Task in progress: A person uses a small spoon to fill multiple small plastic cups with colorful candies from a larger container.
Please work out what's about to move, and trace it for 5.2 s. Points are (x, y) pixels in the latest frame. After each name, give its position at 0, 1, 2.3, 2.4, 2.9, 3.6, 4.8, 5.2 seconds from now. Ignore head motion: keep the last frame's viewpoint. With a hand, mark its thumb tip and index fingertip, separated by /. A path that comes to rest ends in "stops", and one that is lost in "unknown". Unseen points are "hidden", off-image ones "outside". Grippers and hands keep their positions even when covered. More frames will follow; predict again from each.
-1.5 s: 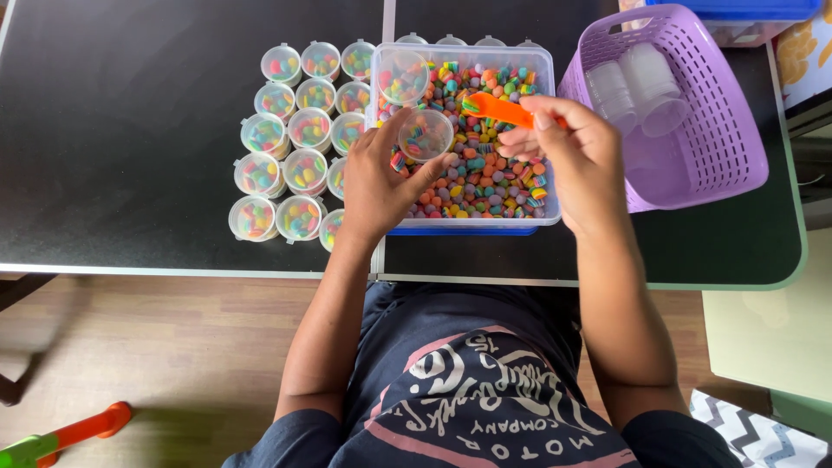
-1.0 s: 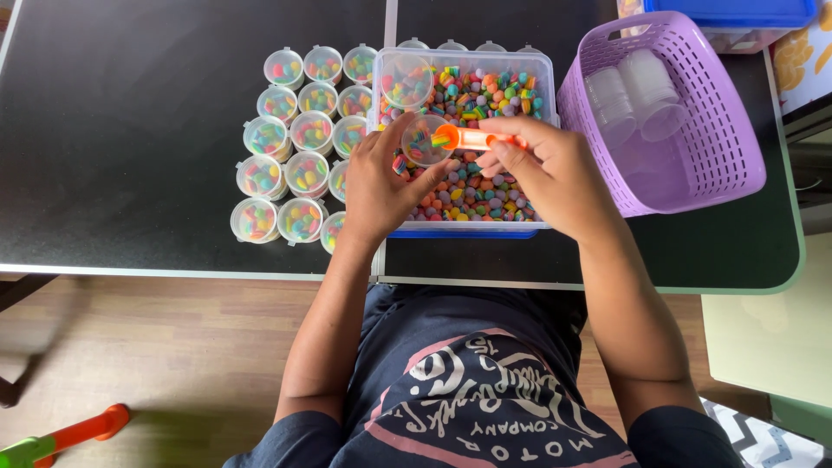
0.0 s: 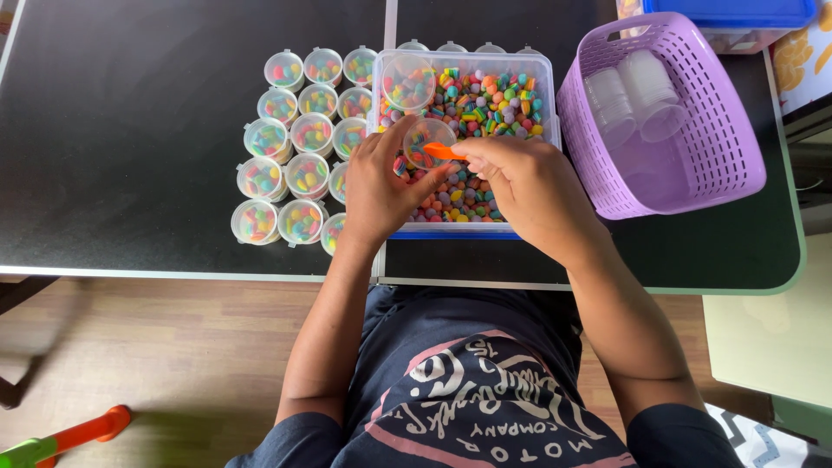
small orange spoon: (447, 153) (451, 150) (459, 162) (454, 163) (447, 170) (440, 169) (479, 134) (465, 133)
clear plastic cup with hinged lid: (429, 143) (429, 142) (417, 133) (416, 132) (412, 129) (410, 129) (425, 139) (425, 138)
left hand: (451, 171)/(414, 116) (450, 171)/(414, 116) (450, 157)/(402, 107) (449, 154)/(399, 104) (444, 146)/(393, 98) (441, 147)/(391, 96) (453, 168)/(411, 111) (453, 164)/(410, 109)
right hand: (474, 155)/(452, 151) (477, 149)/(456, 149) (478, 164)/(465, 155) (472, 165)/(458, 157) (465, 167)/(451, 162) (452, 160)/(438, 159) (514, 126)/(490, 118) (499, 135)/(476, 126)

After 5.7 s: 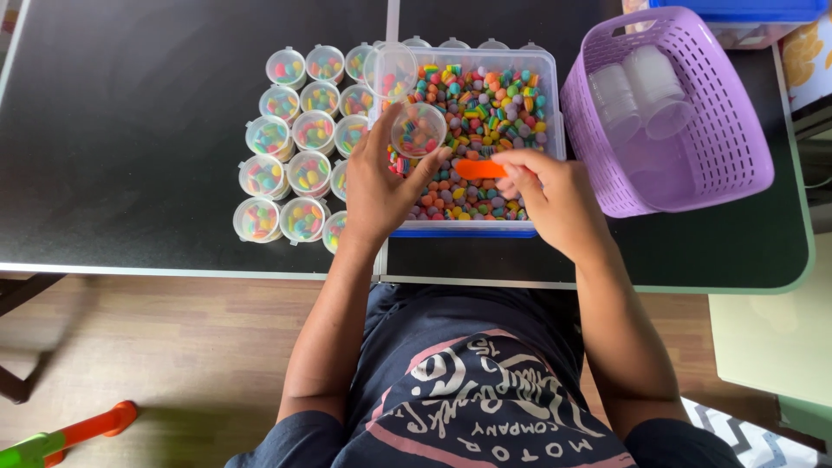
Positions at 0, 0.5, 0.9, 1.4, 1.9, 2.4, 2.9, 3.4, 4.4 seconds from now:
small orange spoon: (484, 169) (484, 188) (502, 152) (482, 132) (463, 145) (462, 134) (492, 128) (472, 146) (483, 116)
left hand: (451, 151)/(400, 101) (450, 151)/(400, 102) (451, 157)/(406, 106) (452, 162)/(412, 113) (452, 162)/(412, 112) (452, 162)/(413, 113) (449, 158)/(409, 108) (451, 160)/(409, 109) (451, 162)/(412, 114)
right hand: (513, 166)/(495, 160) (506, 177)/(492, 176) (537, 139)/(520, 131) (507, 136)/(489, 120) (490, 154)/(470, 139) (489, 142)/(467, 130) (522, 132)/(500, 122) (488, 138)/(474, 135) (514, 113)/(496, 103)

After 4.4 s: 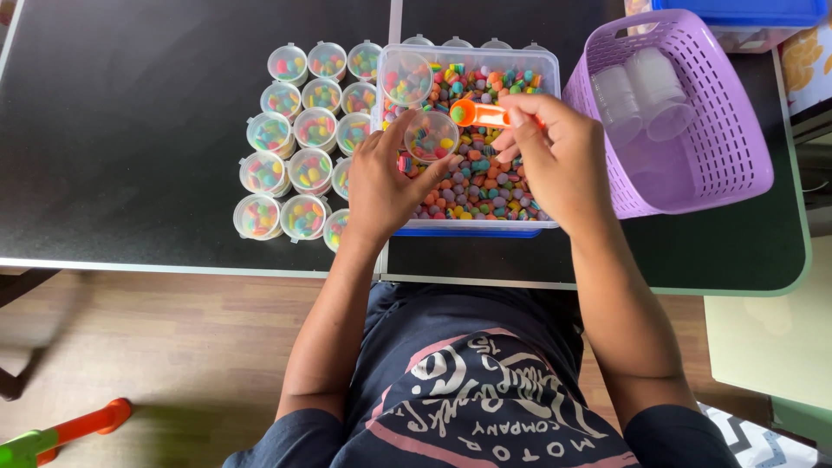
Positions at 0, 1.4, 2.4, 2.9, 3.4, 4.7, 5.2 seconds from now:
small orange spoon: (486, 114) (492, 174) (486, 170) (508, 134) (459, 139) (528, 185) (538, 188)
clear plastic cup with hinged lid: (430, 137) (432, 137) (431, 137) (431, 137) (432, 137) (459, 173) (465, 192)
left hand: (453, 160)/(415, 112) (455, 160)/(414, 112) (455, 161)/(414, 111) (454, 161)/(415, 111) (455, 163)/(416, 112) (476, 211)/(454, 146) (477, 231)/(463, 173)
right hand: (518, 112)/(500, 101) (513, 172)/(497, 168) (509, 163)/(494, 159) (543, 127)/(525, 119) (492, 144)/(470, 130) (536, 190)/(555, 179) (521, 199)/(533, 104)

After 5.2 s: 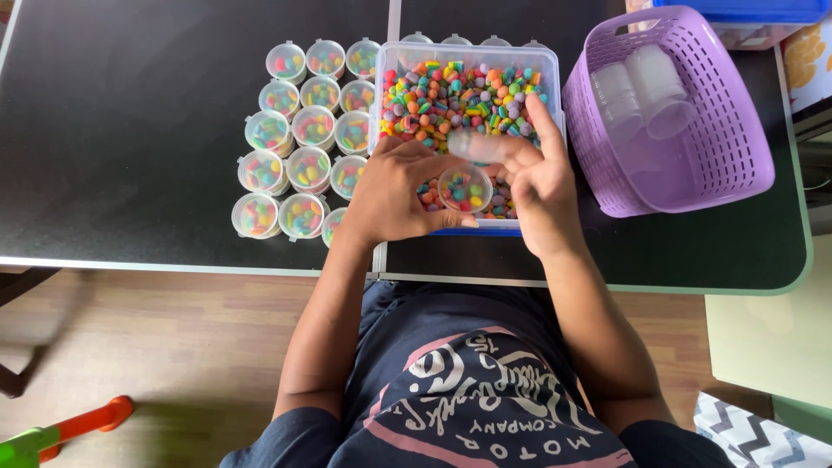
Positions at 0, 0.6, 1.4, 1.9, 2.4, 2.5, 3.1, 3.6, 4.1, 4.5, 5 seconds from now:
small orange spoon: (537, 183) (554, 188) stops
clear plastic cup with hinged lid: (464, 189) (471, 188) (468, 203) (471, 202) (463, 196) (447, 182) (355, 87) (365, 88) stops
left hand: (476, 228)/(462, 169) (482, 235)/(465, 133) (449, 207)/(465, 177) (452, 209)/(466, 181) (470, 225)/(475, 164) (452, 205)/(446, 143) (371, 103)/(347, 47) (496, 236)/(474, 203) (491, 241)/(489, 224) (485, 234)/(491, 223) (489, 231)/(485, 225)
right hand: (520, 195)/(532, 100) (456, 204)/(464, 183) (463, 209)/(465, 181) (466, 208)/(467, 190) (454, 209)/(455, 193) (451, 210)/(471, 172) (464, 205)/(484, 163) (459, 207)/(477, 204) (457, 209)/(484, 214) stops

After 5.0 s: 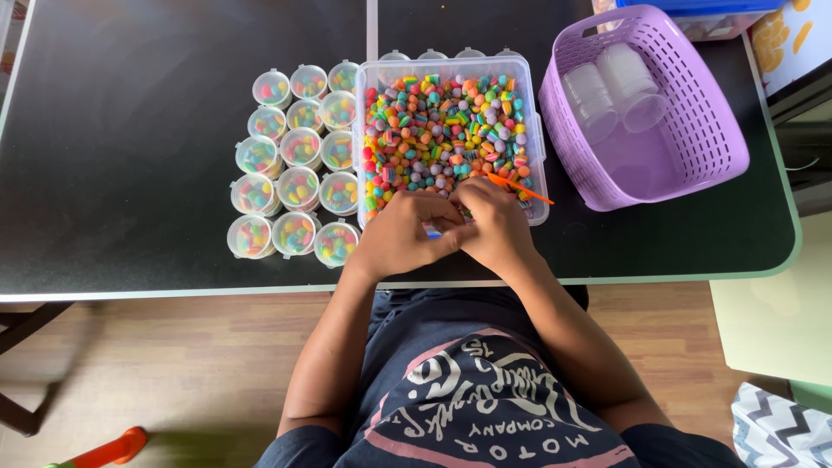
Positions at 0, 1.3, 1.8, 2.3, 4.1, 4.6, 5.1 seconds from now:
clear plastic cup with hinged lid: (642, 109) (642, 109) (641, 104) hidden (442, 197) (444, 187) (448, 182)
left hand: (469, 232)/(466, 226) (435, 345)/(425, 327) unknown
right hand: (444, 216)/(462, 217) (581, 129)/(590, 134) (597, 131)/(653, 158) (597, 133)/(624, 144) (517, 152)/(515, 155) (601, 360)/(636, 299) (516, 240)/(527, 235)

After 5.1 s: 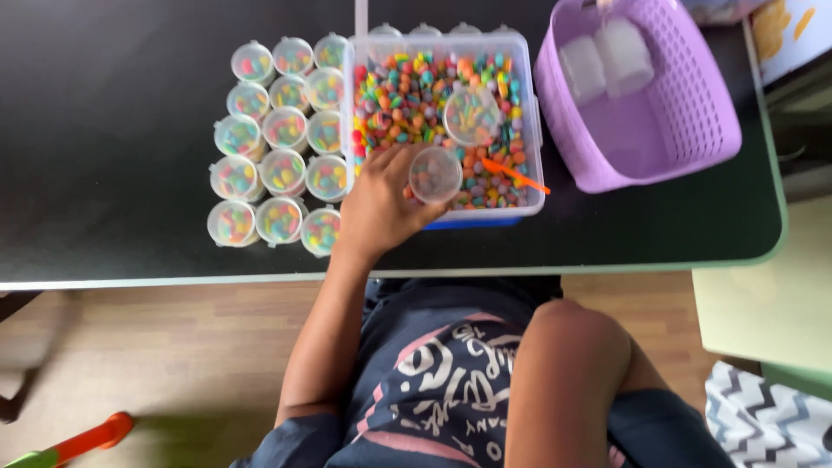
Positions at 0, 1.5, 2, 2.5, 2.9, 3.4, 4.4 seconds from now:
small orange spoon: (516, 175) (516, 175) (516, 175) (516, 175) (511, 176) (515, 181) (452, 166)
clear plastic cup with hinged lid: (434, 174) (442, 181) (434, 180) (426, 167) (399, 153) (396, 154) (348, 146)
left hand: (452, 203)/(434, 153) (455, 206)/(435, 155) (451, 204)/(430, 152) (450, 185)/(414, 138) (427, 175)/(385, 111) (429, 173)/(388, 122) (389, 155)/(342, 121)

